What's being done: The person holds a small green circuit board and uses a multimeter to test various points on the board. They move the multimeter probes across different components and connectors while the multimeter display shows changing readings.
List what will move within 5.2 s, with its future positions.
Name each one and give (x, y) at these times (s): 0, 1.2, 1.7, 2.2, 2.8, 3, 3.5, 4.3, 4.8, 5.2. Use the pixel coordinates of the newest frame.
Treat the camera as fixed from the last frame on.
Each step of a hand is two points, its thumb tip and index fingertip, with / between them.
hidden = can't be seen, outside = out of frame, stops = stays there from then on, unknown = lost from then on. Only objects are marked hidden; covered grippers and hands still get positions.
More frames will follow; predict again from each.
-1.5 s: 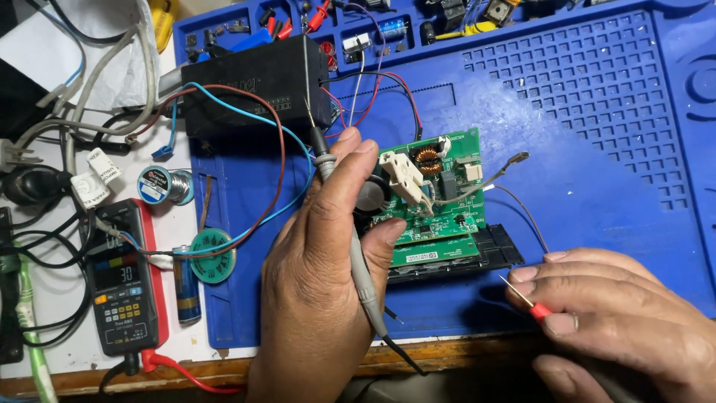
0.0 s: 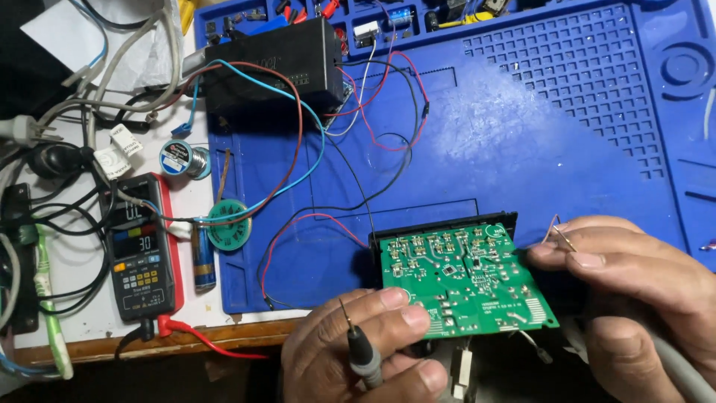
green circuit board assembly: (461, 278) (455, 317) (457, 317) (457, 309) (451, 218) (456, 204) (450, 169) (445, 169) (450, 175) (451, 173)
gray multimeter probe with black tip: (364, 356) (393, 398) (400, 398) outside (376, 264) (374, 244) (383, 187) (380, 194) (377, 213) (376, 210)
gray multimeter probe with red tip: (638, 325) (643, 375) (606, 371) (644, 358) (657, 318) (642, 321) (583, 317) (580, 318) (577, 320) (542, 312)
left hand: (433, 355)/(436, 368) (429, 389)/(442, 396) (436, 394)/(447, 396) (435, 383)/(443, 399) (400, 244)/(411, 215) (392, 231)/(407, 184) (398, 160)/(401, 110) (393, 168)/(397, 121) (394, 180)/(401, 142) (393, 180)/(403, 143)
right hand: (615, 328)/(581, 262) (588, 342)/(571, 283) (521, 327)/(527, 305) (567, 316)/(579, 287) (602, 298)/(612, 262) (594, 308)/(606, 270) (530, 305)/(539, 263) (528, 308)/(530, 265) (534, 323)/(540, 275) (535, 337)/(522, 279)

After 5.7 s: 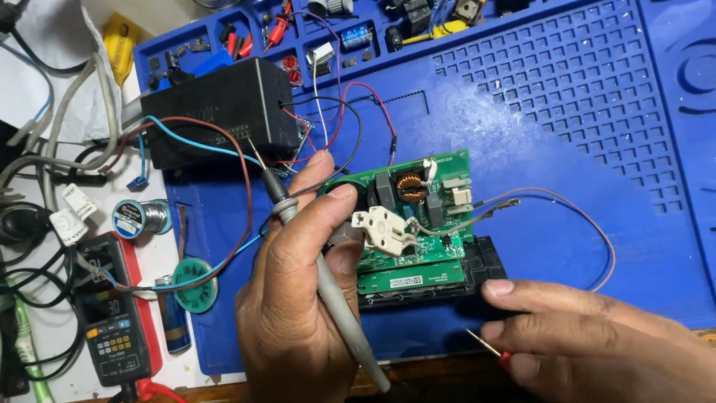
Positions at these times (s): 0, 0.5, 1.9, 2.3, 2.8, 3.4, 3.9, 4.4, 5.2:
green circuit board assembly: (414, 233) (417, 232) (410, 223) (408, 220) (399, 230) (399, 237) (410, 268) (420, 270) (437, 288)
gray multimeter probe with black tip: (324, 280) (322, 287) (326, 261) (318, 256) (301, 263) (301, 264) (311, 281) (324, 285) (348, 297)
gray multimeter probe with red tip: (515, 365) (509, 366) (531, 370) (542, 361) (526, 371) (486, 378) outside outside outside
left hand: (347, 237)/(347, 197) (350, 257)/(344, 206) (340, 226)/(332, 173) (337, 223)/(319, 171) (325, 227)/(306, 181) (327, 226)/(308, 180) (342, 241)/(319, 191) (353, 235)/(333, 201) (373, 245)/(363, 186)
right hand: (543, 398)/(495, 350) (552, 391)/(488, 345) (513, 398)/(512, 346) (521, 391)/(512, 336) outside/(497, 346) outside/(465, 336) outside/(470, 362) outside/(578, 341) (523, 335)/(470, 313)

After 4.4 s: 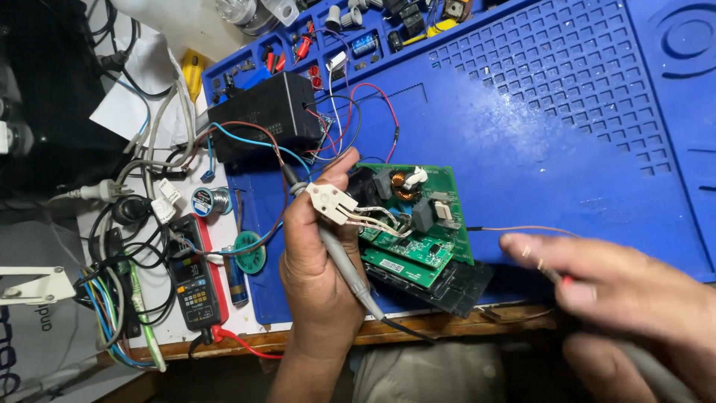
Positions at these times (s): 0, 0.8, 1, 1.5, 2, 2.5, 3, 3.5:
green circuit board assembly: (414, 237) (422, 249) (429, 249) (441, 245) (439, 262) (377, 294) (359, 297) (358, 292)
gray multimeter probe with black tip: (336, 249) (349, 253) (354, 253) (353, 262) outside outside outside outside
gray multimeter probe with red tip: (621, 341) (601, 358) (600, 357) (598, 401) outside outside outside outside
left hand: (360, 211)/(339, 181) (362, 211)/(361, 169) (370, 213)/(370, 168) (370, 234)/(343, 174) outside/(328, 331) outside/(366, 342) outside/(342, 358) outside/(343, 357)
right hand: (563, 341)/(538, 289) (503, 291)/(456, 272) (515, 305)/(521, 276) (502, 322)/(495, 313) (466, 352)/(463, 339) (446, 341)/(448, 328) (432, 332)/(433, 336) (432, 329)/(431, 334)

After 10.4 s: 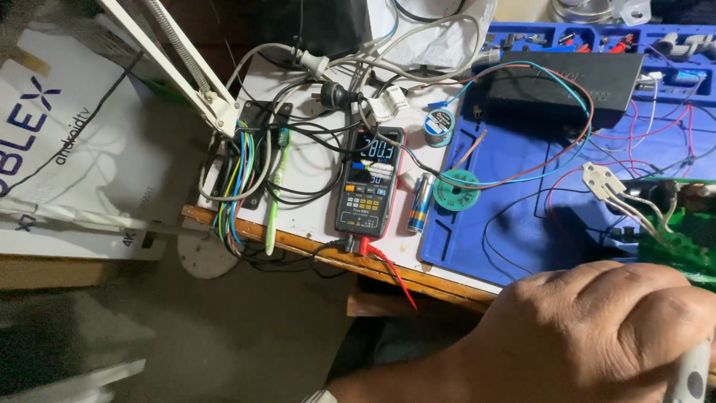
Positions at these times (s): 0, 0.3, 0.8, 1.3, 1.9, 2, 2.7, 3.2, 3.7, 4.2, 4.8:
green circuit board assembly: hidden hidden hidden (695, 237) outside outside (695, 271) outside outside outside outside
gray multimeter probe with black tip: (694, 372) (690, 373) (690, 376) (645, 372) (679, 362) (680, 360) (683, 358) (677, 354) (628, 337) (625, 321) (621, 320)
left hand: (692, 349)/(701, 312) (691, 345)/(699, 309) (687, 342)/(695, 315) outside/(692, 303) outside/(709, 314) outside/(710, 316) outside/(713, 314) outside (707, 333)/(685, 285) (669, 311)/(671, 275) (672, 302)/(671, 274)

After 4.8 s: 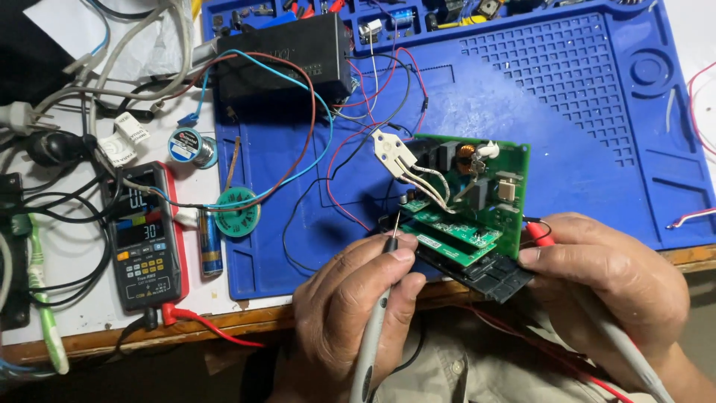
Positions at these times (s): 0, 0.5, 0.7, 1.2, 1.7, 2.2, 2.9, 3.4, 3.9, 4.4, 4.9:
green circuit board assembly: (465, 213) (466, 204) (466, 204) (473, 199) (468, 216) (466, 229) (462, 203) (461, 198) (455, 213) (451, 219) (462, 227)
gray multimeter probe with black tip: (374, 325) (379, 313) (381, 310) (387, 296) (394, 300) (401, 306) (400, 317) (381, 297) (391, 322) (382, 338) (382, 351)
gray multimeter probe with red tip: (599, 313) (601, 311) (603, 312) (606, 314) (599, 327) (600, 326) (597, 299) (597, 282) (590, 281) (576, 283) (578, 295)
left hand: (416, 281)/(405, 255) (415, 270)/(405, 245) (411, 266)/(402, 244) (405, 246)/(399, 223) (398, 246)/(408, 229) (402, 251)/(415, 236) (416, 256)/(419, 254) (404, 255)/(384, 228) (402, 262)/(403, 259) (398, 308)/(404, 300) (419, 325)/(399, 331)
right hand: (531, 274)/(530, 260) (530, 264)/(531, 252) (527, 266)/(530, 253) (531, 264)/(528, 255) (529, 268)/(528, 265) (521, 298)/(530, 276) (525, 260)/(538, 239) (519, 244)/(552, 221) (520, 250)/(544, 228) (516, 270)/(532, 233) (513, 273)/(532, 242)

